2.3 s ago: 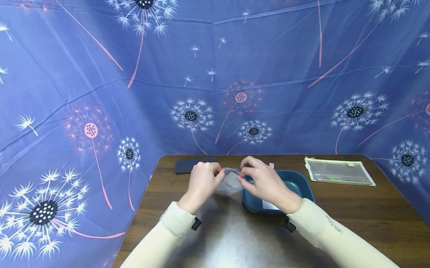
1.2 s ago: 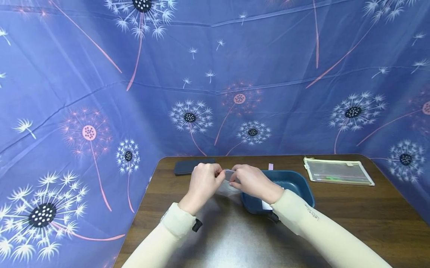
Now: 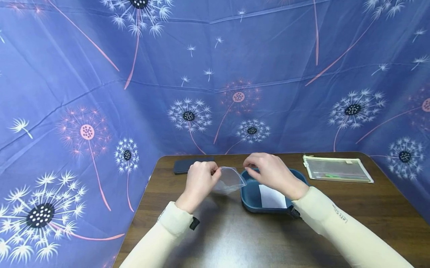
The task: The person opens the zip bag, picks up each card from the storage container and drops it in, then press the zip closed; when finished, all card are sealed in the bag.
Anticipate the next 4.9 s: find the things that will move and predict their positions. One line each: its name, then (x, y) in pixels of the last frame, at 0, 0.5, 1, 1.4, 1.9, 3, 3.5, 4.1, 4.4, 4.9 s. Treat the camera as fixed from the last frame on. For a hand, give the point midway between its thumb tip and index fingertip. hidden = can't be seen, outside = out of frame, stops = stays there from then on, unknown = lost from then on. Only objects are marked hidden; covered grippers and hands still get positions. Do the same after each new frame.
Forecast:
white square card: (272, 197) (272, 197) (272, 197) (272, 197) (268, 192) (278, 200) (274, 191) (244, 175) (237, 179) (233, 187)
right hand: (249, 170) (268, 171) (275, 186) (274, 192) (274, 194) (279, 188) (277, 172) (259, 171) (252, 177) (244, 182)

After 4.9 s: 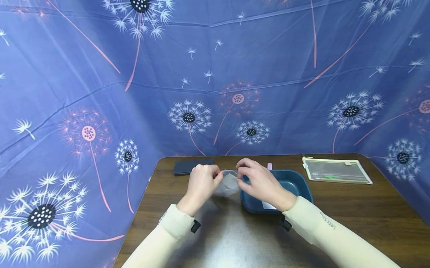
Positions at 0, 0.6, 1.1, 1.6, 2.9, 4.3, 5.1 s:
white square card: (269, 205) (269, 205) (269, 205) (269, 205) (269, 205) (271, 197) (269, 195)
right hand: (244, 182) (235, 185) (233, 188) (237, 181) (271, 183) (276, 192) (278, 182)

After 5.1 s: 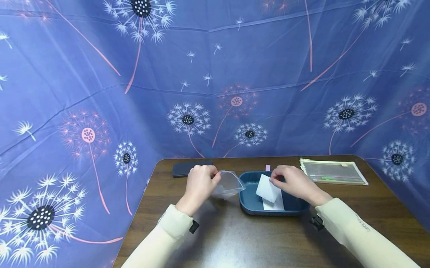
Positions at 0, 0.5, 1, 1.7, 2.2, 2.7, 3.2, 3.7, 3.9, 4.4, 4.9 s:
white square card: (268, 189) (250, 165) (235, 178) (231, 184) (228, 187) hidden hidden hidden hidden hidden hidden
right hand: (276, 183) (266, 166) (248, 178) (236, 184) (233, 188) (230, 188) (234, 185) (251, 175) (260, 174) (274, 183) (274, 193)

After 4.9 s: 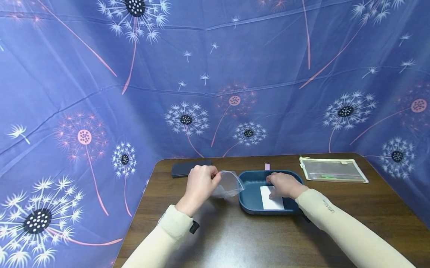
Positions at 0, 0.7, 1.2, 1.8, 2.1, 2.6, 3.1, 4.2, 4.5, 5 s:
white square card: (271, 198) (271, 197) (270, 197) (270, 200) (266, 202) (243, 176) (225, 177) (227, 187) hidden hidden
right hand: (273, 192) (274, 197) (274, 196) (275, 189) (275, 190) (267, 168) (252, 172) (233, 185) (230, 188) (228, 187)

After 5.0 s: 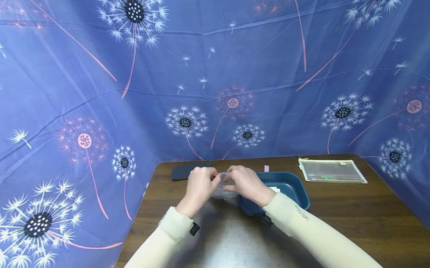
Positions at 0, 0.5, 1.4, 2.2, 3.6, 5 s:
right hand: (227, 189) (229, 191) (243, 180) (275, 186) (277, 196) (268, 167)

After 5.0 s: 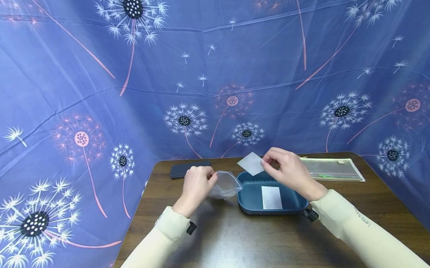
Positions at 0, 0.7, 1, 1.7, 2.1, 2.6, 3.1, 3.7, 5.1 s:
white square card: (252, 164) (231, 180) (227, 184) hidden hidden hidden hidden hidden hidden
right hand: (267, 165) (246, 182) (239, 185) (228, 188) (230, 189) (234, 181) (246, 174) (266, 175) (277, 196)

